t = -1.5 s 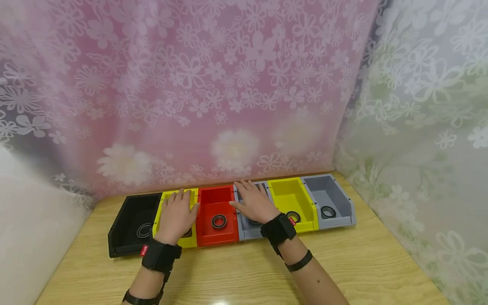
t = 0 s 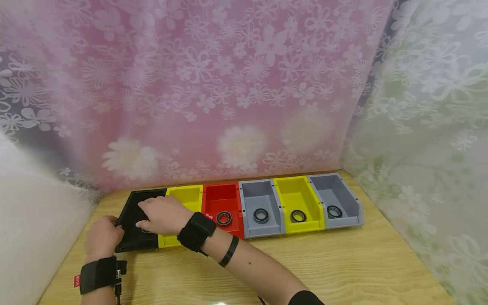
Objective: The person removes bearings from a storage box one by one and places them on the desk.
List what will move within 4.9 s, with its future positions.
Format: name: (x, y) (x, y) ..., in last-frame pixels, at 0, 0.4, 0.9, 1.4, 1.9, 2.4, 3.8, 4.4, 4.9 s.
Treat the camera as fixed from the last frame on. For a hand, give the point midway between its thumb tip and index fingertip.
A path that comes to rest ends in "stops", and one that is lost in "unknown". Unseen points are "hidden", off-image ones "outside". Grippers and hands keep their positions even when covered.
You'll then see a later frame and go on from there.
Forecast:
black and silver ring bearing: (147, 230) hidden hidden hidden hidden hidden (127, 224) (128, 258) (137, 282)
right hand: (143, 215) (144, 226) (141, 232) (140, 229) (146, 235) (144, 232) (128, 227) (129, 262) (139, 285)

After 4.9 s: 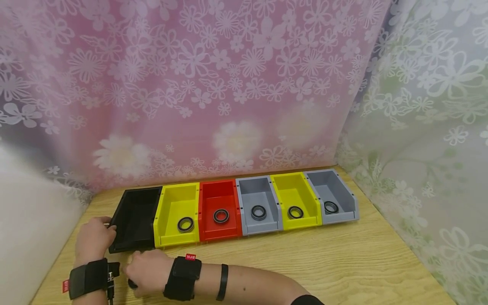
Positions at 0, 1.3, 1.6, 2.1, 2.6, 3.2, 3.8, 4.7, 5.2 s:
black and silver ring bearing: (133, 283) (131, 295) (131, 295) (142, 287) stops
left hand: (116, 224) (116, 225) (116, 225) (117, 225) (117, 224) (119, 216) (147, 208) (162, 224) (162, 224)
right hand: (135, 286) (131, 294) (133, 291) (137, 284) (142, 242) (158, 218) (165, 207) (176, 215) (179, 222)

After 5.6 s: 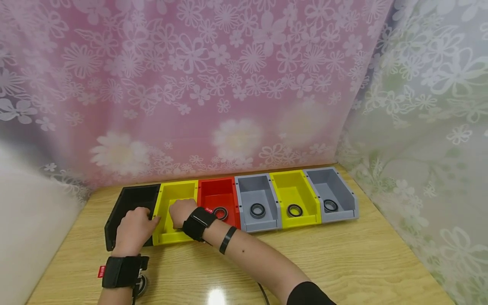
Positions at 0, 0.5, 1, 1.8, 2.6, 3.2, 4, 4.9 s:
black and silver ring bearing: hidden hidden hidden (167, 217) (169, 249) (169, 275) (171, 279) (179, 276)
right hand: (181, 225) (182, 221) (183, 224) (176, 222) (177, 252) (177, 278) (175, 279) (178, 263)

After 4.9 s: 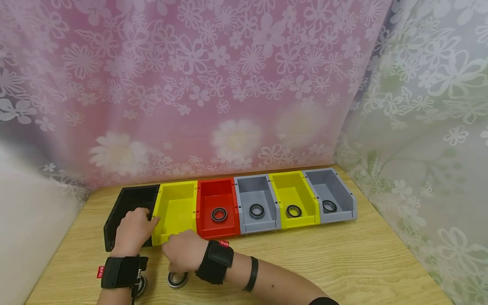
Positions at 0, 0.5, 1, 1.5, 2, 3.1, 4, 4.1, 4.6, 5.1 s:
left hand: (159, 220) (160, 222) (159, 221) (159, 221) (167, 207) (201, 227) stops
right hand: (177, 263) (182, 229) (190, 209) (204, 202) (209, 202) (210, 205) (214, 210) (214, 210) (216, 216) (216, 218)

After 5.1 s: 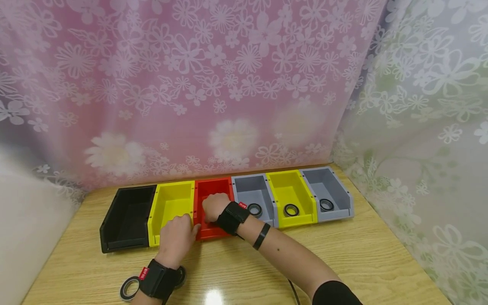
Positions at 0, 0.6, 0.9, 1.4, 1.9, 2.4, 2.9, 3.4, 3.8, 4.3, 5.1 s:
black and silver ring bearing: hidden hidden hidden hidden hidden hidden (203, 217) (206, 224) (207, 238) (207, 253) (211, 268)
right hand: (214, 218) (215, 219) (213, 218) (212, 216) (212, 217) (209, 220) (207, 223) (212, 227) (213, 241) (213, 256) (218, 272)

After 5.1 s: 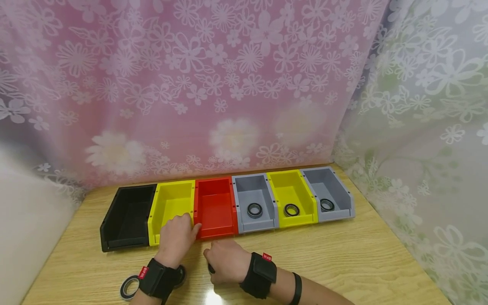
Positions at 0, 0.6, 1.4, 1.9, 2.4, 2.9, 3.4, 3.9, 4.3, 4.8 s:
right hand: (218, 272) (215, 270) (215, 270) (214, 269) (214, 269) (214, 262) (212, 245) (214, 223) (222, 210) (237, 195)

